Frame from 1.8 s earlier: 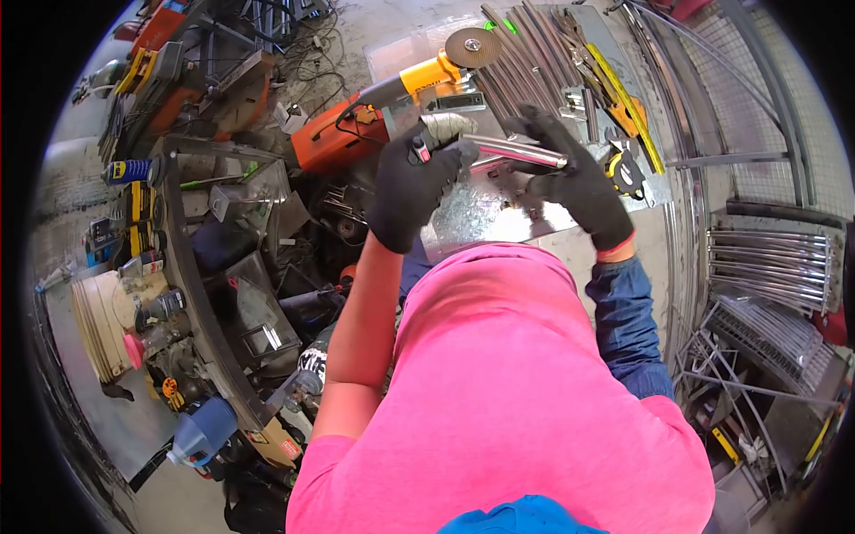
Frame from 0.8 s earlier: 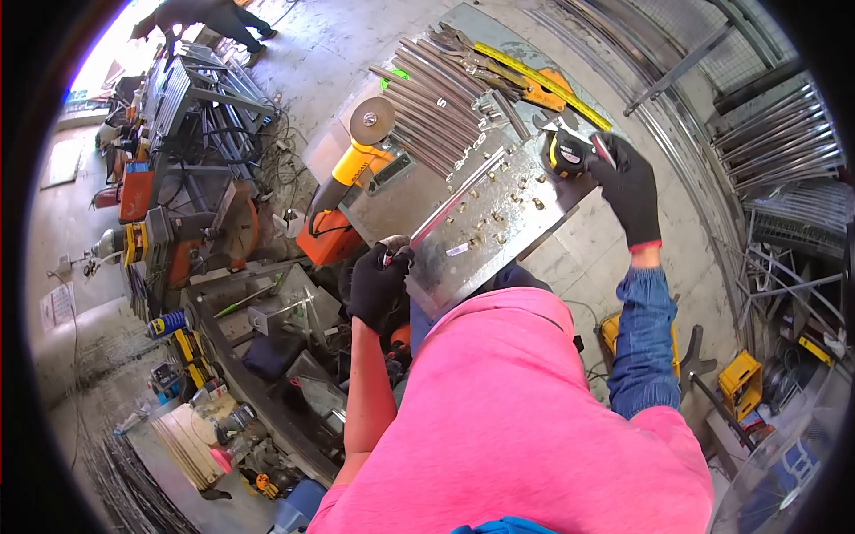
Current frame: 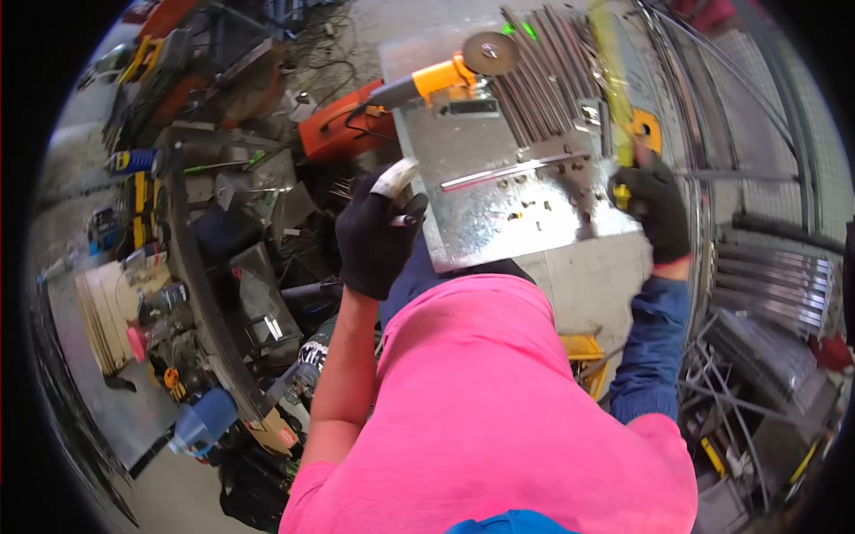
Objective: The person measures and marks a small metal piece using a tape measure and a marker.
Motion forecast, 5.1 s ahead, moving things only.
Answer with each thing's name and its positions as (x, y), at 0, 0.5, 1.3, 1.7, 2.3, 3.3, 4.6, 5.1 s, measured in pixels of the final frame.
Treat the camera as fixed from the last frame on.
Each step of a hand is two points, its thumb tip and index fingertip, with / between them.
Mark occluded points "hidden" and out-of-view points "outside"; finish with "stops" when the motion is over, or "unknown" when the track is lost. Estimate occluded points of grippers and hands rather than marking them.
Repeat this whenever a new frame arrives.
short shiny metal tube: (644, 156) (484, 188) (500, 222) (489, 203) (495, 210) (488, 207) (458, 226) (439, 206)
yellow measuring tape strip: (616, 93) (433, 129) (415, 136) (427, 128) (438, 135) (401, 107) (432, 115) (421, 111)
white marker pen: (403, 219) (424, 187) (365, 156) (373, 150) (391, 152) (361, 154) (354, 150) (405, 123)
left hand: (420, 202)/(409, 170) (420, 172)/(451, 151) (383, 159)/(387, 140) (398, 154)/(400, 134) (408, 152)/(413, 131) (385, 143)/(383, 121) (380, 138)/(385, 126) (430, 129)/(431, 142)
right hand: (631, 173)/(617, 163) (462, 212)/(462, 199) (530, 219)/(510, 197) (522, 201)/(497, 175) (514, 211)/(505, 184) (487, 217)/(497, 193) (471, 225)/(458, 198) (457, 189)/(435, 177)

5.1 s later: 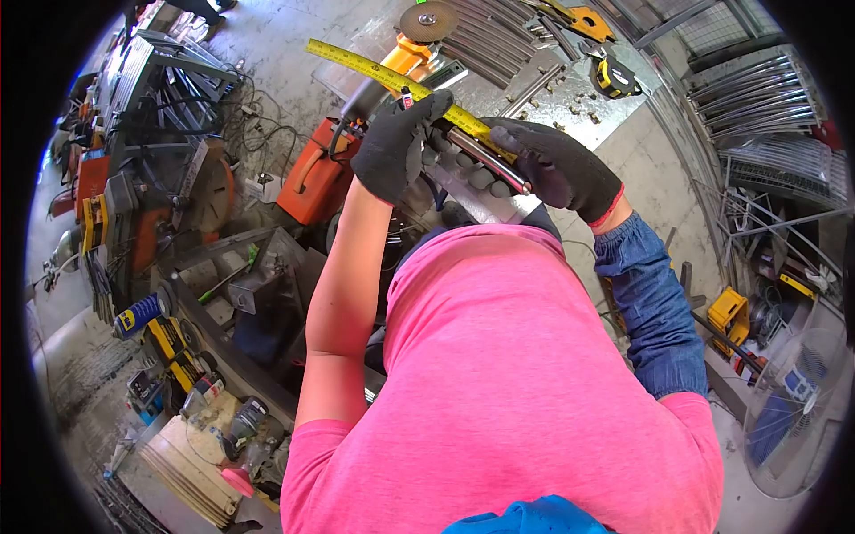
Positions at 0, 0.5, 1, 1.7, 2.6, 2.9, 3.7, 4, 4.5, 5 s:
short shiny metal tube: (488, 159) (482, 163) (492, 165) (484, 140) stops
yellow measuring tape strip: (412, 89) (411, 89) (404, 76) (384, 101) (377, 115) (373, 118) (373, 120) stops
white marker pen: (407, 103) (403, 105) (416, 101) (409, 127) (409, 142) (409, 145) (409, 147) (410, 151) (402, 144) (356, 190)
left hand: (437, 94)/(441, 109) (434, 96)/(438, 100) (450, 95)/(453, 113) (438, 100)/(453, 114) (429, 104)/(452, 114) (424, 105)/(448, 116) (423, 108)/(448, 116) (422, 110)/(443, 121) (426, 127)/(438, 140) (335, 163)/(399, 178)
right hand: (503, 128)/(468, 134) (498, 134)/(469, 137) (502, 139)/(479, 136) (512, 140)/(493, 121) (518, 137)/(500, 115) (512, 135)/(496, 115) (512, 135)/(496, 118) (510, 137)/(496, 119) (510, 136)/(493, 119) (506, 130)/(488, 114)

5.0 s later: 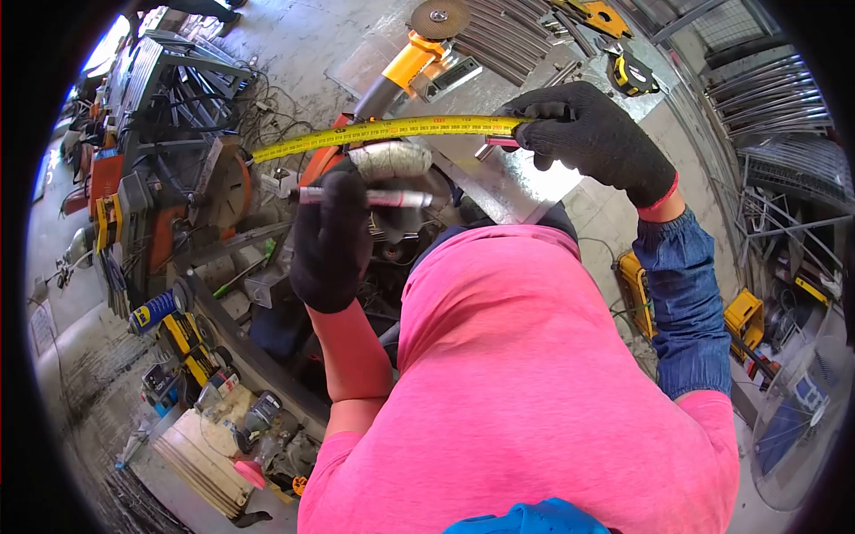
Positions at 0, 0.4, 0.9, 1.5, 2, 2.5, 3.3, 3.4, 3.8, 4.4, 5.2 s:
short shiny metal tube: (502, 142) (496, 143) (495, 147) (503, 150) (505, 148) (504, 147) (506, 148) (507, 147) (506, 149) (515, 156) (550, 125)
yellow measuring tape strip: (385, 129) (364, 135) (363, 138) (386, 138) (388, 133) (386, 131) (386, 130) (386, 130) (385, 127) (418, 127) (368, 80)
white marker pen: (366, 198) (389, 166) (391, 164) (440, 185) (440, 187) (446, 185) (447, 185) (447, 185) (436, 183) (386, 149) (320, 169)
left hand: (343, 171)/(410, 183) (423, 154)/(417, 116) (423, 153)/(418, 116) (480, 186)/(482, 153) (478, 175)/(476, 151) (484, 172)/(481, 149) (485, 172)/(486, 149) (485, 174)/(487, 149) (478, 169)/(477, 149) (383, 137)/(406, 105) (341, 152)/(343, 131)
right hand: (520, 134)/(501, 115) (517, 140)/(502, 120) (514, 145)/(501, 125) (516, 143)/(498, 128) (517, 142)/(500, 123) (516, 143)/(497, 124) (518, 142)/(501, 125) (517, 141)/(500, 124) (522, 142)/(503, 125) (539, 149)/(518, 141) (555, 122)/(534, 99)

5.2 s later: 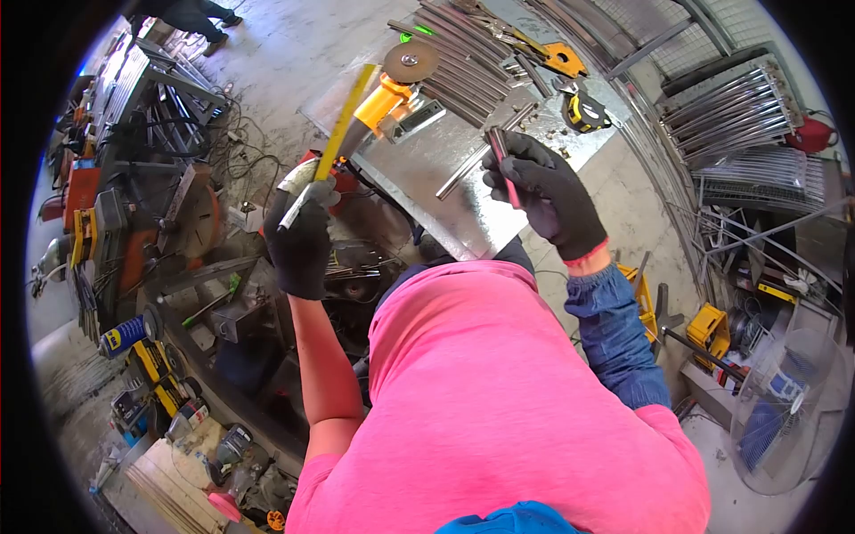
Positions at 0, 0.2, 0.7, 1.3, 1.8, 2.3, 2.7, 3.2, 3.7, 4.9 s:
short shiny metal tube: (505, 167) (497, 157) (491, 115) (492, 66) (487, 77) (485, 100) (487, 100) (493, 101) (490, 67) (482, 62)
yellow measuring tape strip: (343, 123) (332, 122) (351, 135) (322, 126) (398, 118) (469, 122) (449, 120) (452, 125) stops
white marker pen: (295, 206) (297, 213) (308, 217) (296, 220) (323, 219) (377, 203) (370, 202) (376, 204) (388, 205) (389, 201)
left hand: (316, 190)/(318, 170) (319, 199)/(319, 178) (327, 202)/(330, 186) (314, 193)/(317, 177) (345, 190)/(351, 169) (407, 184)/(409, 161) (397, 182)/(396, 161) (401, 184)/(399, 164) (413, 184)/(410, 166) (416, 182)/(415, 160)
right hand: (509, 164)/(492, 143) (510, 148)/(493, 129) (510, 106)/(486, 86) (521, 60)/(477, 28) (503, 69)/(474, 43) (493, 92)/(483, 62) (487, 98)/(489, 63) (502, 80)/(503, 53) (506, 85)/(516, 60) (484, 96)/(508, 60)

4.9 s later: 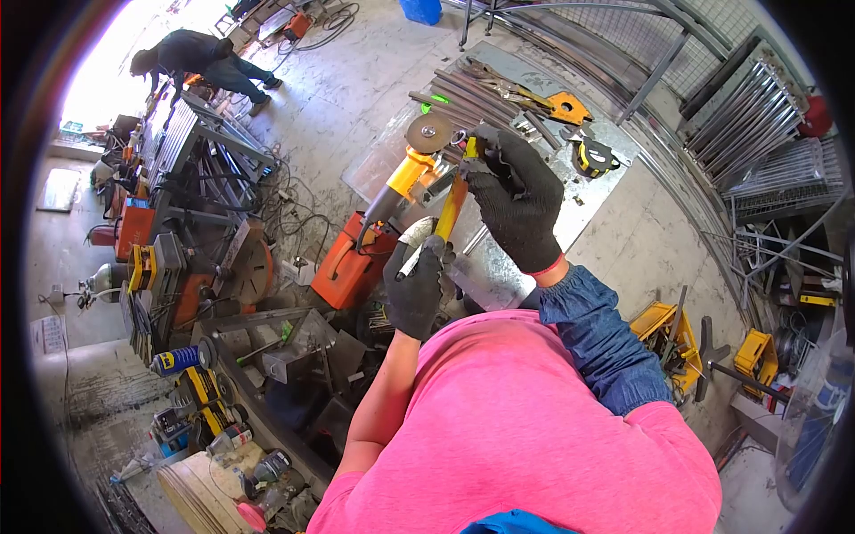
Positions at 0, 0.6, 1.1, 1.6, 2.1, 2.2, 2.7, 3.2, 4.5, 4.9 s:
short shiny metal tube: (462, 142) (459, 147) (459, 146) (459, 147) (468, 149) (469, 147) (467, 146) (477, 144) (491, 179) (493, 180)
left hand: (433, 242)/(432, 223) (426, 241)/(422, 225) (428, 241)/(425, 225) (429, 244)/(426, 225) (432, 241)/(430, 223) (434, 239)/(431, 222) (435, 237)/(432, 220) (428, 237)/(425, 219) (424, 230)/(417, 210) (423, 237)/(417, 216)
right hand: (468, 169)/(482, 135) (465, 171)/(493, 128) (466, 171)/(481, 138) (470, 167)/(477, 144) (477, 160)/(473, 147) (479, 159)/(476, 144) (470, 165)/(472, 140) (484, 158)/(479, 137) (501, 157)/(488, 153) (501, 159)/(483, 154)

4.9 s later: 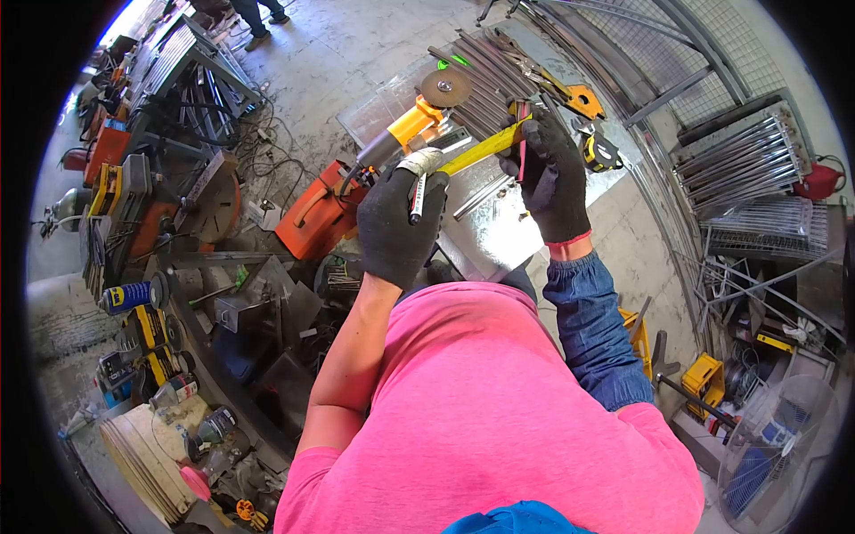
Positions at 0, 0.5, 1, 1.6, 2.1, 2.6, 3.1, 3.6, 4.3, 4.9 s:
short shiny metal tube: (522, 143) (518, 141) (516, 144) (502, 139) (511, 148) (461, 154) (456, 164) (452, 167) (518, 127) (468, 119)
yellow measuring tape strip: (481, 151) (479, 151) (477, 157) (449, 187) (435, 209) (514, 94) (511, 96) (510, 96) (441, 176) hidden
white marker pen: (419, 195) (411, 193) (411, 193) (396, 127) (396, 134) (389, 182) (396, 194) (390, 200) (332, 165) (398, 169)
left hand: (437, 183)/(435, 160) (435, 183)/(431, 161) (435, 187)/(432, 167) (418, 122)/(432, 116) (425, 129)/(431, 139) (447, 188)/(443, 146) (444, 187)/(445, 145) (446, 194)/(446, 150) (360, 157)/(346, 130) (436, 154)/(428, 124)
right hand: (538, 124)/(517, 115) (527, 130)/(512, 122) (521, 132)/(510, 124) (500, 138)/(497, 122) (511, 143)/(500, 131) (485, 177)/(470, 137) (481, 193)/(461, 153) (480, 193)/(459, 157) (521, 116)/(515, 106) (483, 141)/(482, 111)

